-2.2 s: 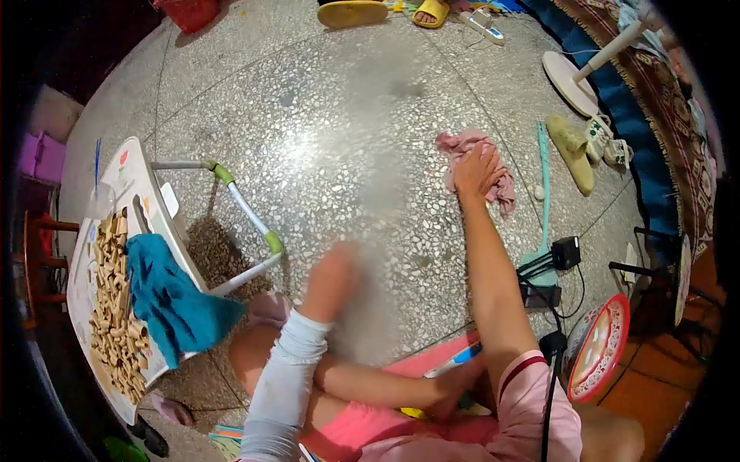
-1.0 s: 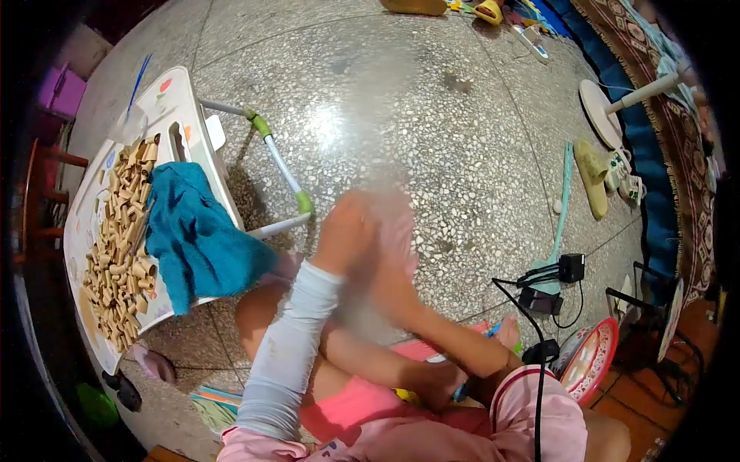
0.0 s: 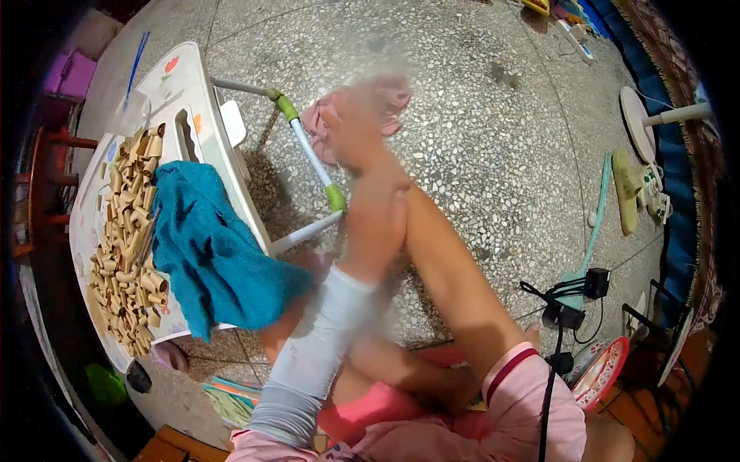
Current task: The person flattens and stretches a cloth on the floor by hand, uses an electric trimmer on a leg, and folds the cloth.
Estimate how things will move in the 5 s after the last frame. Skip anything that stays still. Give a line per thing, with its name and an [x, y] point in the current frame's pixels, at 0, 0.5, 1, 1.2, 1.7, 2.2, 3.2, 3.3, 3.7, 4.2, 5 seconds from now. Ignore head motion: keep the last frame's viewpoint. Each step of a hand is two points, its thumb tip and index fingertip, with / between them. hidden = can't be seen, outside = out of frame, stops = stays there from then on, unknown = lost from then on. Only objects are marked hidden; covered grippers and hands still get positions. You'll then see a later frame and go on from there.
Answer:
pink cloth: [356, 115] [427, 249] [436, 216] [426, 157] [525, 188] [425, 267] [481, 227] [493, 207] [469, 230] [480, 322] [461, 296]
left hand: [399, 195]/[401, 184] [400, 211]/[406, 196] [403, 209]/[412, 197] [404, 210]/[409, 196] [406, 212]/[413, 200] [415, 223]/[421, 206] [425, 218]/[435, 207] [421, 227]/[433, 220] [431, 240]/[431, 231] [419, 234]/[419, 237] [378, 304]/[371, 290]
right hand: [331, 130]/[321, 109] [404, 298]/[398, 284] [395, 242]/[390, 217] [409, 174]/[408, 156] [519, 204]/[534, 195] [399, 280]/[406, 258] [521, 238]/[521, 227] [530, 250]/[531, 239] [476, 275]/[482, 263] [515, 338]/[498, 307] [541, 303]/[528, 286]

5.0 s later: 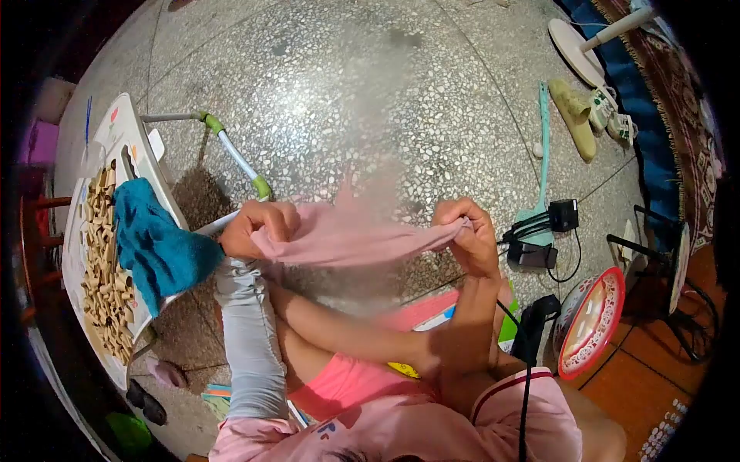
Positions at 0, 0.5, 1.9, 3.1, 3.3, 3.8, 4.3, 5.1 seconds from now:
pink cloth: [353, 237] [360, 187] [355, 185] [488, 101] [481, 94] [438, 81] [267, 113] [369, 248]
left hand: [274, 256]/[270, 247] [231, 206]/[250, 206] [282, 165]/[280, 152] [284, 167]/[283, 158] [289, 165]/[288, 158] [298, 164]/[298, 156] [289, 159]/[288, 151] [318, 200]/[313, 186]
right hand: [455, 231]/[442, 218] [464, 206]/[460, 201] [414, 181]/[427, 160] [492, 118]/[508, 109] [477, 107]/[500, 101] [419, 74]/[422, 69] [260, 128]/[264, 119] [328, 262]/[328, 259]

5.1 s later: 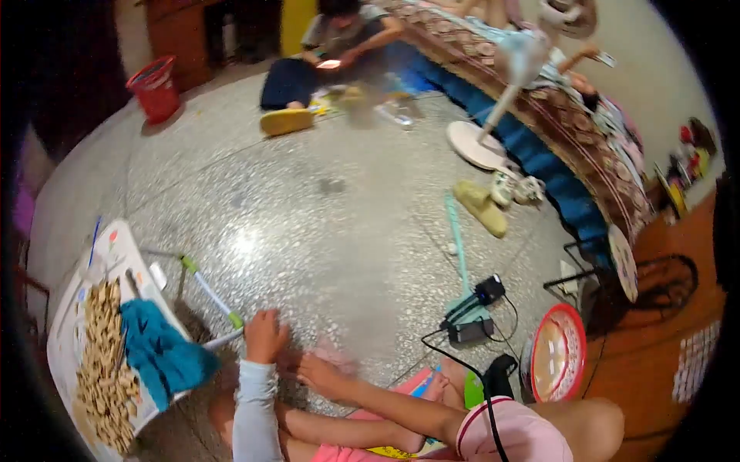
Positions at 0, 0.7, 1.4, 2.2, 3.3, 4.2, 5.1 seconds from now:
pink cloth: [330, 360] [311, 361] [315, 344] [319, 340] stops
left hand: [283, 326]/[277, 316] [290, 354]/[286, 351] [291, 323]/[292, 327] [286, 323]/[284, 323] [285, 321]/[281, 321] [292, 325]/[288, 324] [299, 332]/[296, 321]
right hand: [299, 375]/[298, 373] [329, 354]/[329, 343] [340, 356]/[334, 345] [359, 335]/[350, 323] [354, 338]/[347, 326] [354, 327]/[349, 323] [348, 337]/[349, 323]

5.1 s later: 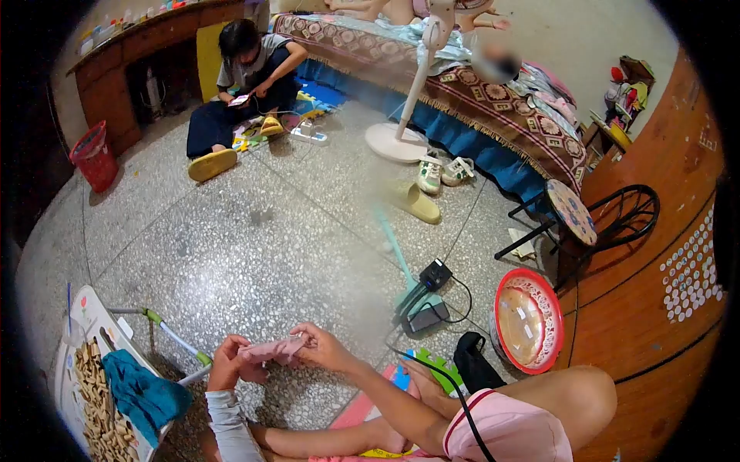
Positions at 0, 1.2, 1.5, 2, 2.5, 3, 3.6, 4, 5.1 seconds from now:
pink cloth: [271, 353] [275, 344] [272, 338] [260, 345] [289, 364] [280, 342] [266, 300] [331, 243] [208, 287]
left hand: [248, 352]/[245, 344] [253, 370]/[250, 362] [227, 341]/[221, 336] [210, 349]/[204, 341] [248, 364]/[251, 360] [231, 352]/[224, 338] [233, 348]/[227, 335] [242, 348]/[235, 335] [240, 340]/[234, 329]
right hand: [294, 349]/[293, 336] [314, 355]/[311, 344] [303, 337]/[305, 332] [314, 320]/[304, 315] [328, 341]/[320, 340] [273, 363]/[266, 337] [258, 303]/[259, 284] [329, 245]/[338, 229] [192, 312]/[184, 291]

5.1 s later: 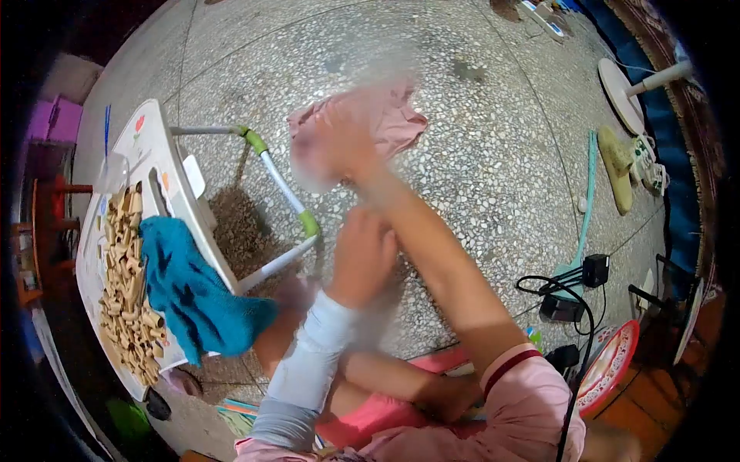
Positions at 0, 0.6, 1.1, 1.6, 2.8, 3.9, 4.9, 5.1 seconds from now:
pink cloth: [356, 127] [388, 226] [412, 249] [419, 193] [437, 301] [380, 190] [409, 304] [410, 300]
left hand: [386, 237]/[385, 218] [374, 253]/[372, 239] [392, 257]/[392, 231] [410, 186]/[401, 158] [430, 327]/[427, 300] [367, 192]/[358, 167] [394, 324]/[388, 300] [396, 320]/[387, 294]
right hand: [316, 152]/[316, 119] [370, 280]/[364, 245] [398, 264]/[400, 234] [415, 189]/[413, 161] [428, 329]/[433, 298] [369, 210]/[371, 177] [405, 341]/[405, 312] [404, 335]/[402, 306]

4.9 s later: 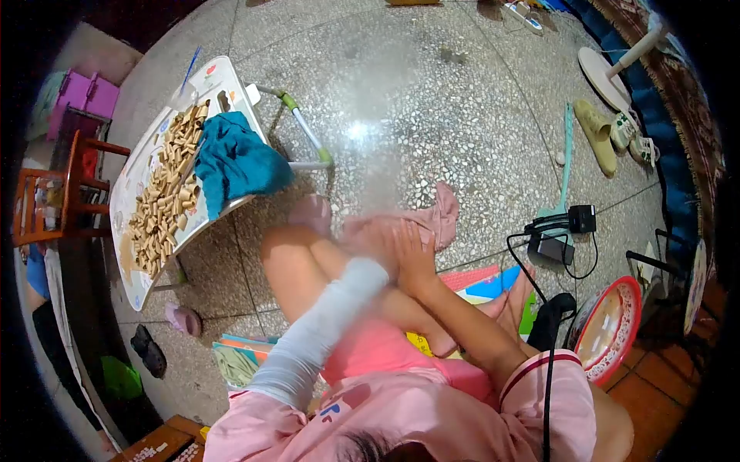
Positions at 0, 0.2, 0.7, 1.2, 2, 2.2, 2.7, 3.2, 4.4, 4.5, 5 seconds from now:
pink cloth: [402, 229] [403, 228] [401, 226] [400, 220] [402, 219] [404, 216] [403, 217] [405, 218] [403, 213] [405, 202] [404, 158]
left hand: [389, 254]/[385, 228] [391, 248]/[384, 223] [393, 238]/[386, 215] [399, 238]/[391, 215] [392, 225]/[386, 203] [391, 230]/[385, 206] [389, 230]/[382, 205] [391, 230]/[387, 206] [400, 223]/[398, 195] [403, 216]/[396, 188] [402, 167]/[393, 142]
right hand: [398, 262]/[396, 229] [397, 260]/[396, 230] [384, 248]/[388, 218] [397, 248]/[397, 216] [394, 232]/[396, 211] [396, 234]/[397, 211] [402, 240]/[403, 211] [397, 240]/[400, 210] [399, 224]/[402, 197] [403, 211]/[404, 188] [403, 163]/[404, 146]

